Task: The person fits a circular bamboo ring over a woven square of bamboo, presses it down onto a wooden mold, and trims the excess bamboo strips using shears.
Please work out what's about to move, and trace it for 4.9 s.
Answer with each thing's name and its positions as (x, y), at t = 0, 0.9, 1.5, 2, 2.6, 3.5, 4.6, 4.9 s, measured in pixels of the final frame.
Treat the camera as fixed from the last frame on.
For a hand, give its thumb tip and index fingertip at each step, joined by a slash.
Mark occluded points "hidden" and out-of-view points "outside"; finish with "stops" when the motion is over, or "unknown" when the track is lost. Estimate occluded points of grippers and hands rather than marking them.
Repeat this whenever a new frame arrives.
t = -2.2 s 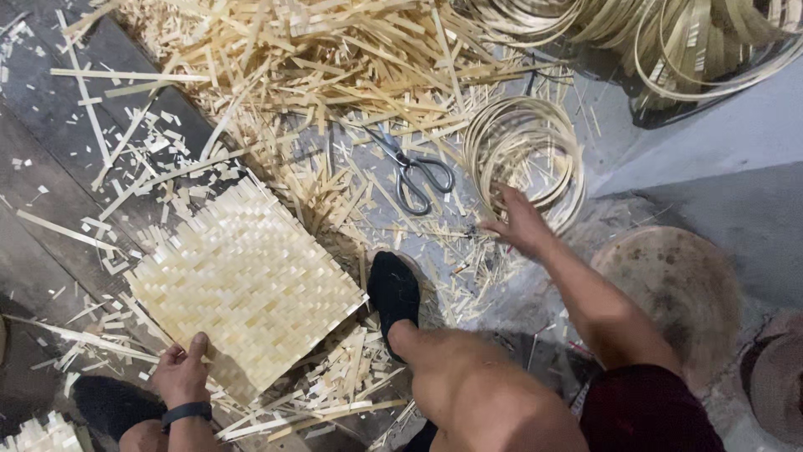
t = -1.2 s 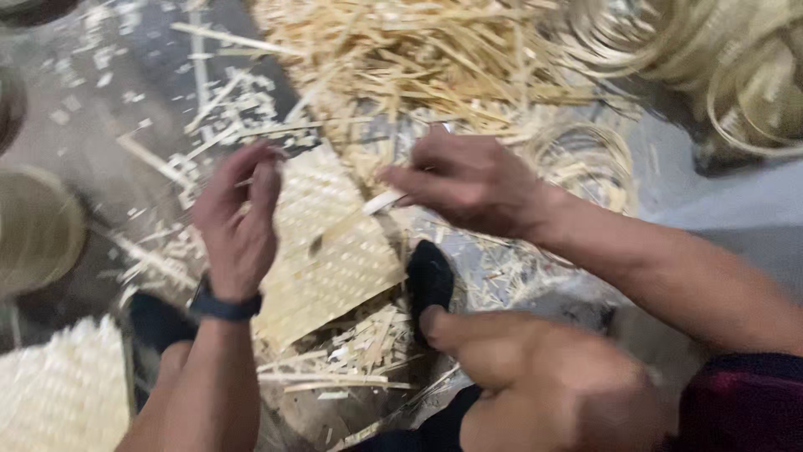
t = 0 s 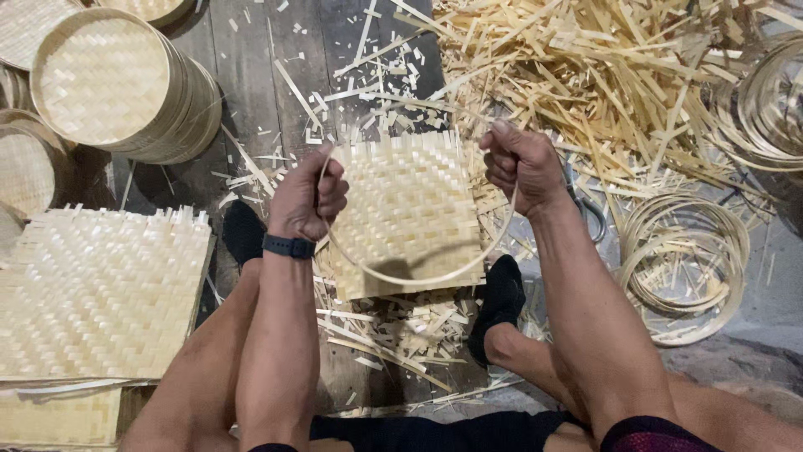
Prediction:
circular bamboo ring: (420, 195) (406, 179) (398, 191) (405, 218) (406, 218) (403, 217) stops
left hand: (323, 146)/(331, 173) (312, 142)/(320, 166) (320, 172)/(322, 174) (343, 224)/(337, 218) (347, 223)/(339, 223) (342, 225)/(338, 223) (386, 167)/(388, 162) (389, 164)/(388, 168)
right hand: (502, 123)/(485, 145) (498, 137)/(479, 172) (468, 175)/(472, 170) (464, 206)/(470, 195) (463, 205)/(468, 199) (463, 204)/(469, 199) (403, 216)/(407, 213) (406, 170)/(405, 164)

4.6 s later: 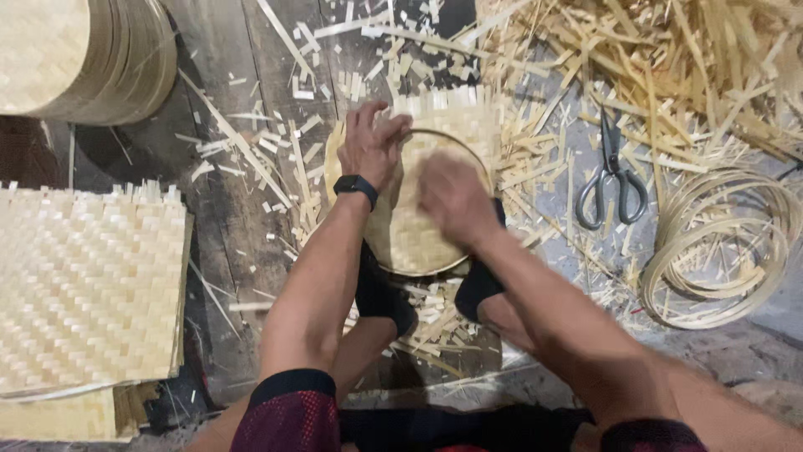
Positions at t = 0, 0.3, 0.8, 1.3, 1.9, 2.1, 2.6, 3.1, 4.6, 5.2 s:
woven bamboo square mat: (414, 195) (418, 199) (419, 206) (416, 215) (413, 216) (414, 212) (414, 213) (417, 213) (423, 183) (445, 200)
round wooden mold: hidden hidden hidden hidden hidden hidden hidden hidden (427, 206) (446, 207)
left hand: (404, 132)/(406, 125) (408, 127)/(405, 128) (414, 123)/(401, 140) (393, 122)/(373, 103) (342, 157)/(346, 171) (344, 157)/(345, 168) (338, 168)/(341, 171) (327, 172)/(313, 173) (290, 172)/(311, 166) (464, 262)/(449, 160)
right hand: (421, 196)/(426, 190) (429, 136)/(428, 126) (463, 137)/(464, 155) (391, 128)/(399, 126) (352, 142)/(376, 147) (355, 140)/(378, 141) (339, 156)/(358, 161) (443, 150)/(454, 126) (571, 172)/(536, 169) (515, 184)/(525, 170)

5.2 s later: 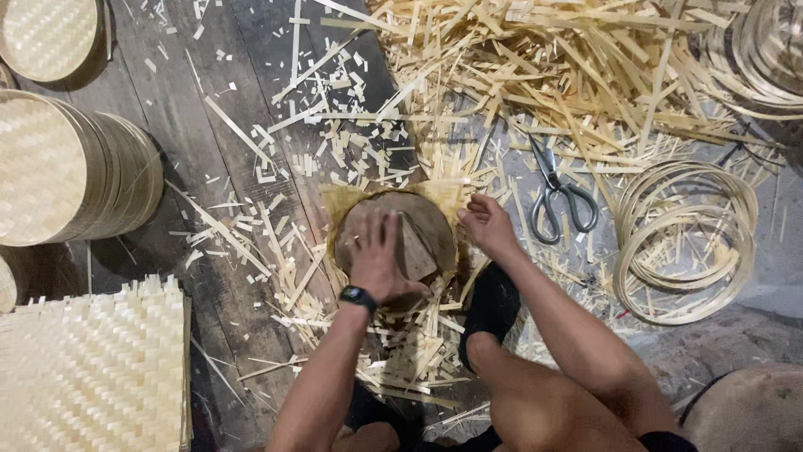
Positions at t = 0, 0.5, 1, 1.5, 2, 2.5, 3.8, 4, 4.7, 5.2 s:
woven bamboo square mat: (395, 239) (410, 245) (411, 248) (404, 245) (409, 232) (409, 230) (403, 240) (406, 241) (395, 249) (392, 251)
round wooden mold: (397, 245) (410, 252) (412, 256) (403, 251) (410, 235) (411, 233) (403, 243) (406, 244) (396, 252) (395, 253)
metal shears: (555, 191) (555, 191) (555, 191) (548, 193) (523, 239) (493, 214) (480, 211) (470, 209) (467, 208) (459, 205)
left hand: (427, 292)/(388, 205) (420, 309)/(424, 229) (423, 309)/(428, 229) (412, 294)/(421, 223) (432, 266)/(384, 204) (432, 266)/(397, 197) (430, 274)/(387, 207) (430, 276)/(393, 207) (412, 282)/(390, 211) (430, 266)/(369, 212)
right hand: (461, 212)/(474, 197) (459, 214)/(456, 222) (468, 220)/(467, 221) (550, 227)/(575, 201) (518, 260)/(537, 253) (503, 221)/(509, 215) (493, 223)/(511, 221) (468, 216)/(494, 214) (479, 216)/(488, 211) (479, 213)/(490, 209)

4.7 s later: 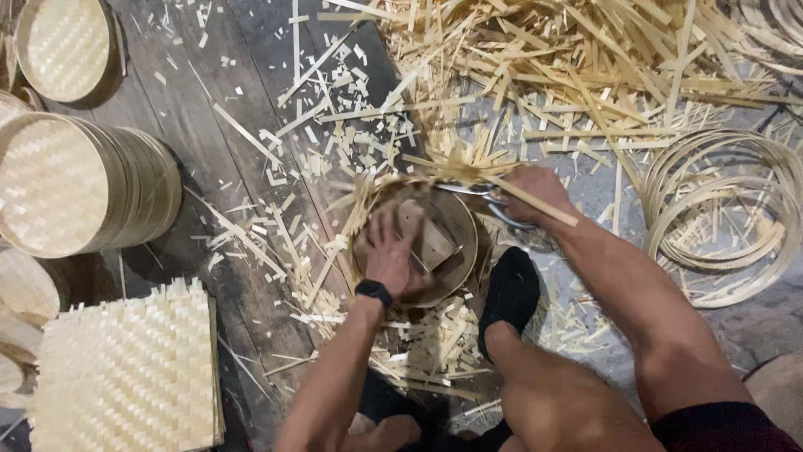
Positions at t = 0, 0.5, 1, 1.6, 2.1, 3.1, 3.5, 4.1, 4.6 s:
woven bamboo square mat: (414, 241) (412, 244) (413, 250) (411, 252) (408, 250) (412, 256) (406, 260) stops
circular bamboo ring: (415, 244) (416, 245) (416, 252) (414, 254) (410, 252) (412, 258) (406, 260) stops
round wooden mold: (417, 244) (416, 245) (416, 252) (414, 254) (410, 252) (412, 258) (406, 260) stops
metal shears: (489, 195) (481, 191) (483, 196) (479, 200) (480, 200) (475, 202) (477, 208) (466, 210) (483, 176)
left hand: (434, 273)/(408, 203) (452, 256)/(387, 205) (444, 283)/(413, 208) (429, 298)/(433, 224) (444, 256)/(382, 215) (431, 297)/(430, 229) (442, 278)/(403, 218) (436, 286)/(410, 224) (431, 293)/(417, 228)
right hand: (504, 203)/(514, 196) (504, 199)/(516, 194) (498, 206)/(521, 193) (488, 209)/(510, 200) (488, 213)/(523, 212) (485, 212)/(520, 207) (490, 212)/(503, 199) (475, 221)/(496, 196) (491, 195)/(509, 200)

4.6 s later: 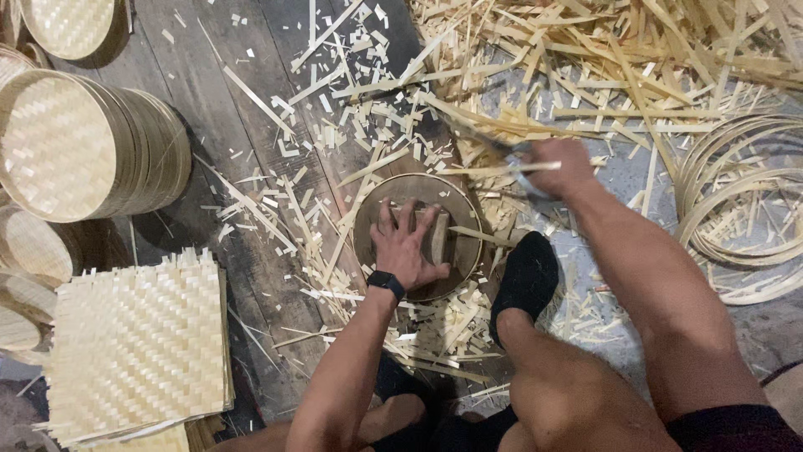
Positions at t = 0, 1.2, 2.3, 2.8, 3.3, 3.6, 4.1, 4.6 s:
woven bamboo square mat: (417, 236) (419, 243) (428, 206) (426, 205) (440, 188) (451, 172) (449, 166) (381, 182)
circular bamboo ring: (417, 236) (419, 243) (428, 206) (426, 205) (443, 190) (452, 173) (450, 169) (381, 182)
round wooden mold: (417, 236) (416, 245) (427, 206) (425, 205) (456, 208) (461, 199) (455, 201) (468, 222)
metal shears: (512, 153) (577, 146) stops
left hand: (446, 273)/(436, 205) (359, 193)/(349, 201) (405, 259)/(406, 263) (402, 256)/(405, 264) (417, 244)/(395, 204) (424, 215)/(409, 182) (414, 208)/(408, 178) (319, 196)/(326, 187)
right hand: (516, 174)/(535, 179) (512, 206)/(512, 217) (483, 231)/(488, 238) (477, 228)/(482, 234) (447, 208)/(459, 177) (465, 192)/(450, 179) (459, 195)/(440, 183) (526, 207)/(484, 200)

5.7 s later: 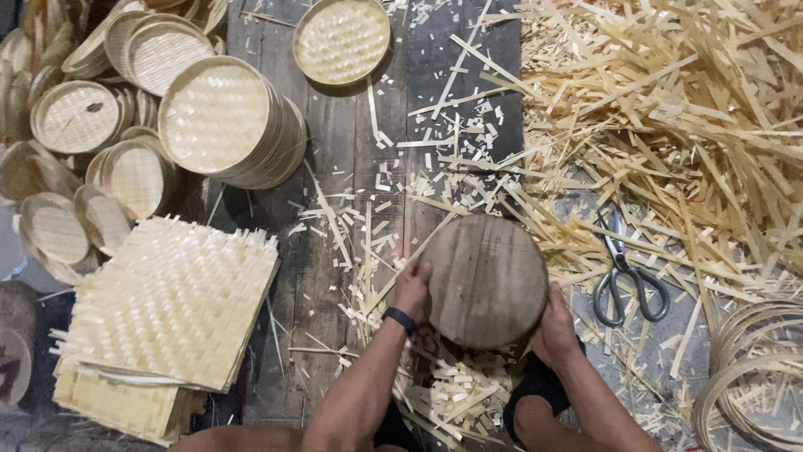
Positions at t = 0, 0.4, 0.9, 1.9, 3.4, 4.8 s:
round wooden mold: (484, 281) (454, 278) (445, 264) (445, 264) hidden hidden
woven bamboo square mat: (172, 304) (172, 304) (152, 307) (254, 243) (473, 248) (481, 265)
left hand: (430, 264)/(429, 257) (390, 260)/(380, 249) (247, 320)/(196, 304) (271, 261)/(275, 251) (451, 314)/(473, 277) (497, 227)/(523, 226)
right hand: (546, 285)/(519, 277) (504, 300)/(496, 302) (520, 301)/(515, 296) (520, 304)/(512, 305) (543, 285)/(552, 281) outside

